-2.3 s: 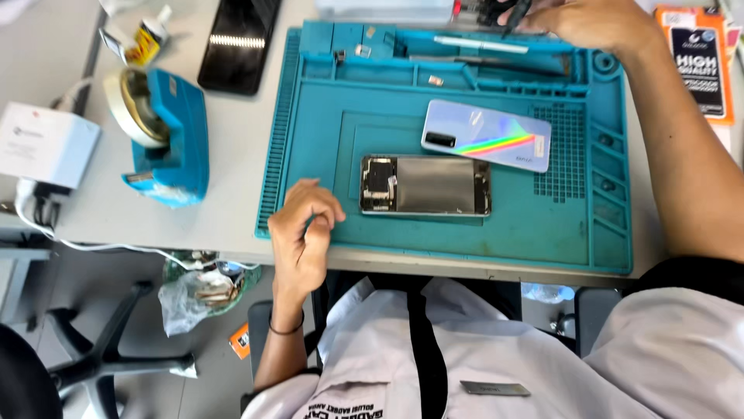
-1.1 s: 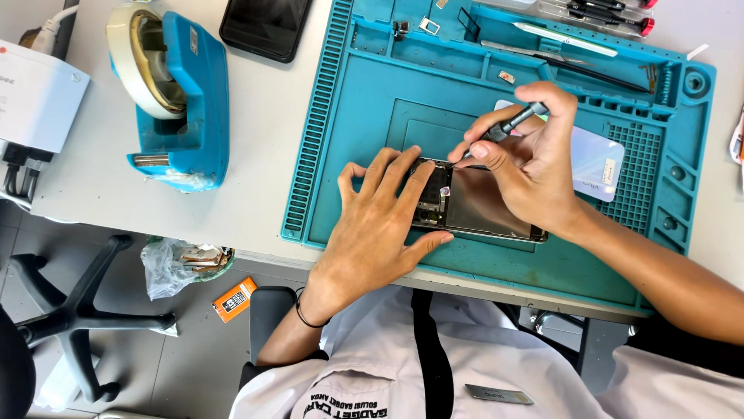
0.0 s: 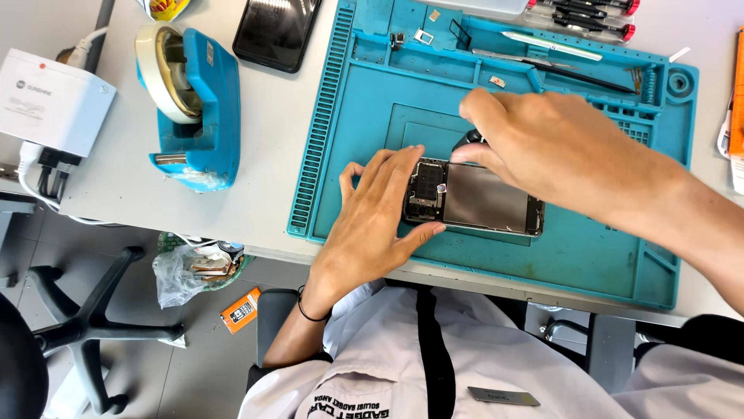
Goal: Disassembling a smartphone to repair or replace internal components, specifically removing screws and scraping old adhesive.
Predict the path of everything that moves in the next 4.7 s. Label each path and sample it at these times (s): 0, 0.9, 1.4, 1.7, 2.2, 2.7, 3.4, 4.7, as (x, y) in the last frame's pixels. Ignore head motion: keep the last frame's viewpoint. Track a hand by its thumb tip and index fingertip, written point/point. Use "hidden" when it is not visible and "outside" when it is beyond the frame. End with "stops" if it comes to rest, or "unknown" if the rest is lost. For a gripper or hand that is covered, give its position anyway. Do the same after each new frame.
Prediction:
dark precision screwdriver: (468, 140) (469, 145) (470, 117) (451, 132) (446, 133) hidden hidden hidden
left hand: (442, 224)/(421, 152) (425, 151)/(417, 170) (425, 144)/(425, 146) (401, 140)/(414, 141) (403, 152)/(420, 161) (399, 153)/(406, 171) (422, 161)/(410, 167) (398, 159)/(402, 152)
right hand: (458, 175)/(479, 130) (457, 180)/(479, 143) (464, 142)/(472, 109) (444, 149)/(447, 117) (439, 149)/(441, 122) (458, 148)/(425, 143) (421, 150)/(426, 115) (424, 164)/(421, 110)

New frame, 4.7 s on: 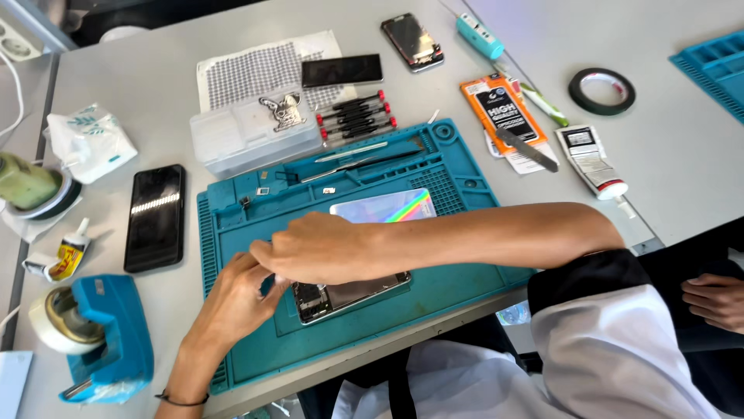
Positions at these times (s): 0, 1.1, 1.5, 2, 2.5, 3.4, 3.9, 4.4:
dark precision screwdriver: hidden hidden hidden (336, 246) (345, 231) (362, 223) (336, 235) (308, 242)
left hand: (285, 283)/(287, 276) (285, 286)/(291, 280) (286, 280)/(293, 274) (286, 276)/(283, 280) (273, 278)/(278, 295) (280, 275)/(276, 275) (223, 226)/(221, 219) (231, 244)/(233, 239)
right hand: (277, 285)/(257, 252) (300, 266)/(269, 262) (313, 264)/(299, 260) (339, 258)/(334, 241) (357, 238)/(346, 221) (370, 221)/(361, 217) (337, 234)/(322, 225) (305, 243)/(291, 233)

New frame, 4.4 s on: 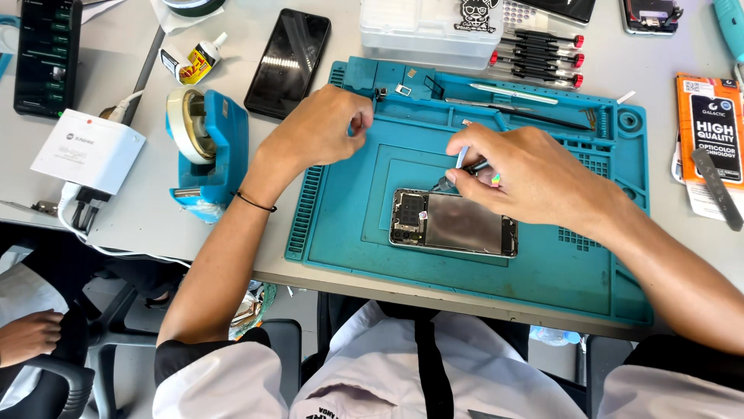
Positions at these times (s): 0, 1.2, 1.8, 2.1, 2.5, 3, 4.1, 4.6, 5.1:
dark precision screwdriver: (463, 173) (437, 152) (431, 145) (426, 143) (425, 141) (458, 144) (401, 190) hidden hidden
left hand: (360, 132)/(365, 129) (342, 123)/(340, 140) (351, 123)/(351, 137) (353, 123)/(361, 126) (352, 124)/(364, 125) (391, 156)/(401, 161) (392, 201)/(405, 204) (394, 199)/(402, 202) (394, 200)/(392, 202)
right hand: (458, 173)/(451, 155) (436, 147)/(432, 134) (424, 153)/(425, 128) (423, 160)/(415, 109) (421, 159)/(411, 109) (424, 168)/(456, 116) (397, 200)/(394, 178) (388, 190)/(406, 186) (396, 192)/(406, 178)

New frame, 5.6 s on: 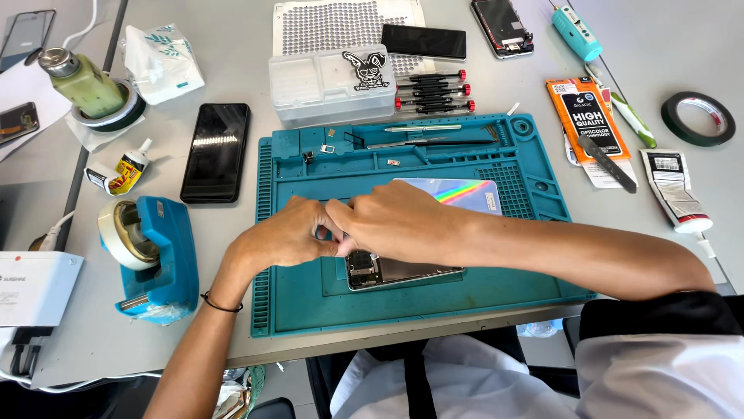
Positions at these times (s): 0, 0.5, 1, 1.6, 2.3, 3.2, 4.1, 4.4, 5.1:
dark precision screwdriver: hidden (345, 238) (355, 235) (351, 235) (356, 222) (384, 237) stops
left hand: (343, 254)/(351, 251) (345, 256)/(352, 253) (344, 256)/(348, 251) (346, 259)/(351, 247) (351, 254)/(356, 248) (339, 221)/(351, 220) (362, 252)/(374, 266) stops
right hand: (353, 255)/(344, 223) (348, 250)/(343, 224) (366, 242)/(348, 217) (356, 258)/(350, 229) (359, 233)/(350, 216) (369, 248)/(383, 226) (375, 252)/(386, 242) (368, 252)/(391, 237) (378, 250)/(391, 238)

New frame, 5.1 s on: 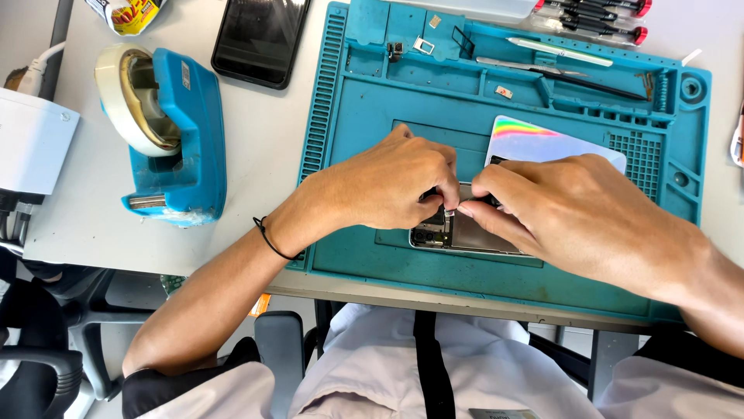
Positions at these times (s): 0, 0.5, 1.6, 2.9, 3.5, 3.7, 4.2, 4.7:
left hand: (437, 198)/(448, 219) (435, 197)/(453, 216) (432, 198)/(432, 211) (435, 224)/(417, 243) (442, 220)/(452, 234) (443, 221)/(451, 235) (443, 225)/(448, 239) (441, 255)/(444, 237)
right hand: (474, 211)/(496, 200) (475, 211)/(494, 202) (509, 228)/(461, 207) (450, 242)/(475, 252) (468, 266)/(461, 214) (477, 258)/(461, 216) (477, 256)/(464, 209) (508, 255)/(470, 214)

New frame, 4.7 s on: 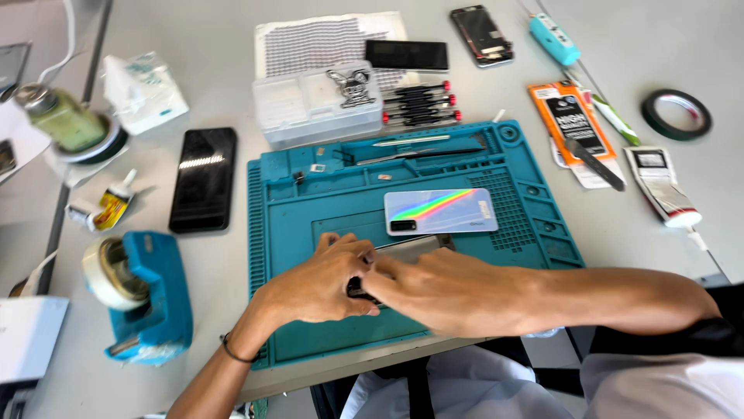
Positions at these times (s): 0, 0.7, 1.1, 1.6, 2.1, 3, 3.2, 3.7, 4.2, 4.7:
dark precision screwdriver: hidden (395, 278) (389, 281) (390, 280) (392, 281) (389, 283) (386, 279) (378, 268) (358, 287) (353, 296)
left hand: (374, 313)/(375, 298) (358, 278)/(368, 281) (361, 287)/(374, 286) (364, 294)/(375, 295) (363, 296)/(374, 294) (361, 292)/(373, 297) (363, 294)/(371, 293) (366, 305)/(367, 300) (345, 277)/(352, 274) (341, 275)/(352, 271)
right hand: (407, 291)/(369, 272) (396, 295)/(392, 272) (393, 296)/(391, 277) (395, 296)/(393, 278) (395, 295)/(397, 279) (391, 300)/(394, 283) (415, 280)/(381, 285) (383, 290)/(375, 272) (357, 301)/(353, 288) (353, 307)/(353, 298)

